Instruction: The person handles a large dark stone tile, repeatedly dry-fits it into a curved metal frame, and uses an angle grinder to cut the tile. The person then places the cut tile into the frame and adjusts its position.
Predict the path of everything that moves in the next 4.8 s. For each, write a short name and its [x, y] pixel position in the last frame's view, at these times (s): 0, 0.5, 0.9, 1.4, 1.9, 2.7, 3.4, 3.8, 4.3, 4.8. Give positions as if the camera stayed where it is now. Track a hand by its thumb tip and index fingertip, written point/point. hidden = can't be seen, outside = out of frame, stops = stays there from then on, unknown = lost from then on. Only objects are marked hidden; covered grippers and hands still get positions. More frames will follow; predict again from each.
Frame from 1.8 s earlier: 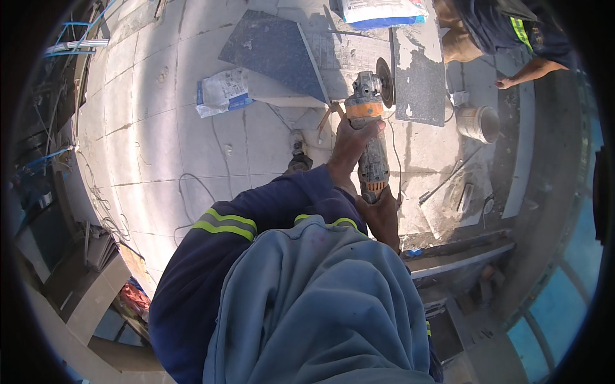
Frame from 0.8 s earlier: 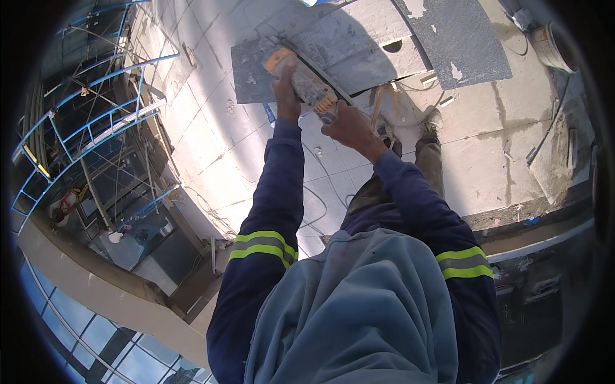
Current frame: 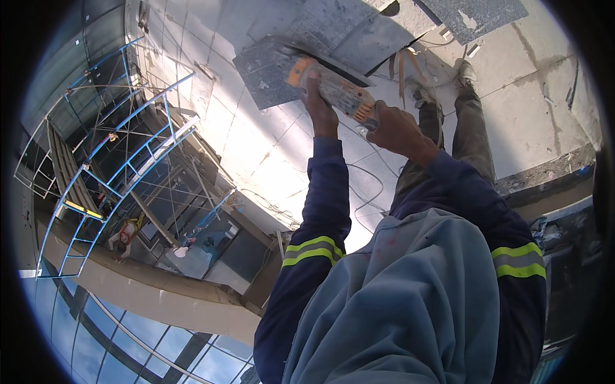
orange and grey angle grinder: [332, 88] [320, 77] [309, 93] [291, 105] [299, 113] [308, 114] [306, 116] [295, 110] [304, 113] [314, 115]
dark stone tile with angled edge: [279, 75] [279, 75] [279, 75] [279, 75] [279, 75] [279, 75] [279, 75] [291, 85] stops
left hand: [309, 75]/[314, 67] [299, 64]/[301, 57] [291, 82]/[294, 73] [273, 99]/[285, 89] [283, 109]/[297, 99] [293, 112]/[303, 100] [289, 110]/[299, 99] [295, 110]/[270, 107] [312, 113]/[273, 102] [310, 117]/[271, 109]
right hand: [373, 134]/[379, 115] [363, 119]/[370, 101] [351, 137]/[361, 117] [326, 141]/[336, 125] [334, 150]/[343, 136] [345, 151]/[353, 139] [337, 155]/[348, 141] [327, 146]/[338, 130] [337, 153]/[347, 138] [347, 157]/[355, 143]

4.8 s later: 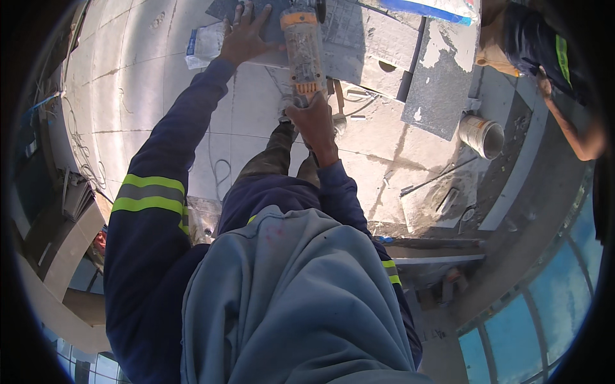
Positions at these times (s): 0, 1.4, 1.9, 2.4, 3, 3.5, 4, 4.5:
orange and grey angle grinder: [304, 50] [306, 61] [304, 55] [305, 62] [303, 60] [303, 69] [304, 76] [300, 41]
right hand: [292, 108]/[305, 103] [295, 120]/[307, 116] [293, 115]/[306, 109] [293, 120]/[306, 116] [293, 116]/[307, 112] [292, 127]/[305, 121] [292, 134]/[305, 130] [291, 99]/[302, 97]

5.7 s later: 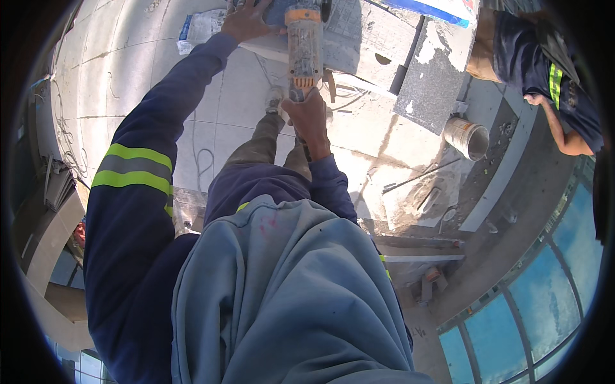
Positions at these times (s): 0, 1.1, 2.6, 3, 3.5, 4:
orange and grey angle grinder: [305, 44] [306, 31] [307, 64] [307, 57] [306, 19] [304, 8]
dark stone tile with angled edge: [268, 8] outside [278, 4] outside outside outside
right hand: [288, 101]/[299, 100] [289, 87]/[302, 83] [291, 120]/[302, 115] [293, 114]/[307, 109] [290, 75]/[303, 73] [290, 61]/[302, 60]

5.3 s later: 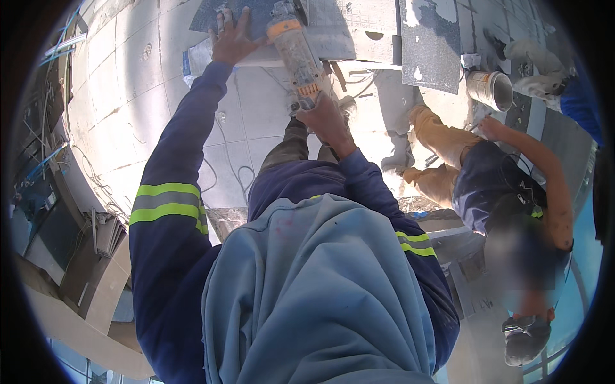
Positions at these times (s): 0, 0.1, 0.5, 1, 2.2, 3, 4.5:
orange and grey angle grinder: [296, 58] [307, 58] [367, 63] [431, 94] [512, 95] [457, 28] [490, 347]
dark stone tile with angled edge: [242, 16] [247, 13] [265, 3] outside [305, 15] outside [411, 325]
left hand: [267, 39]/[247, 7] [269, 38]/[248, 6] [277, 33]/[257, 0] [296, 31]/outside [489, 121]/[476, 116] outside [438, 302]/[435, 289]
right hand: [302, 112]/[313, 105] [305, 114]/[315, 108] [321, 119]/[331, 108] [340, 136]/[349, 121] [459, 112]/[469, 111] [439, 79]/[451, 86] [398, 336]/[399, 330]

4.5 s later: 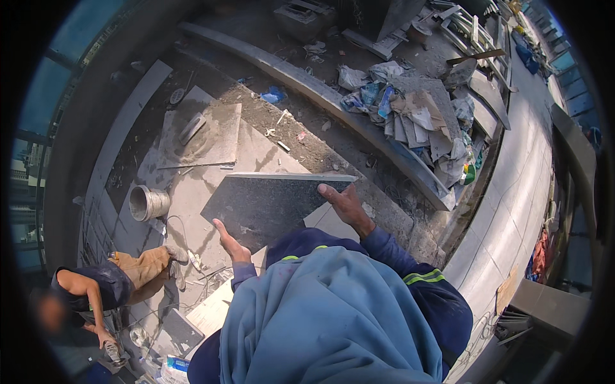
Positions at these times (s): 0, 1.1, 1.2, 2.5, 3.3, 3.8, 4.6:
dark stone tile with angled edge: [269, 204] outside outside outside outside stops
left hand: [210, 216]/[221, 210] outside outside outside outside stops
right hand: [318, 181]/[313, 172] outside outside outside outside stops

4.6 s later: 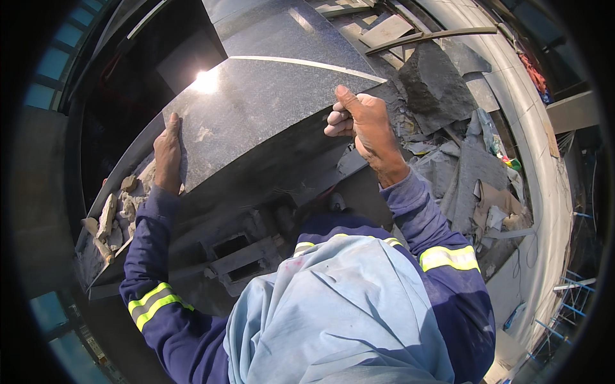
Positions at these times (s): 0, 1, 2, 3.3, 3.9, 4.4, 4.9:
dark stone tile with angled edge: [258, 108] [223, 163] [220, 132] [230, 162] [225, 158] [264, 103] [227, 129]
left hand: [175, 115]/[188, 127] [164, 160]/[181, 162] [164, 133]/[181, 140] [160, 155]/[183, 162] [173, 148]/[191, 153] [178, 112]/[192, 119] [179, 135]/[190, 137]
right hand: [341, 87]/[336, 107] [323, 145]/[325, 158] [323, 114]/[321, 131] [330, 140]/[328, 154] [325, 136]/[324, 150] [347, 89]/[342, 109] [325, 107]/[323, 125]

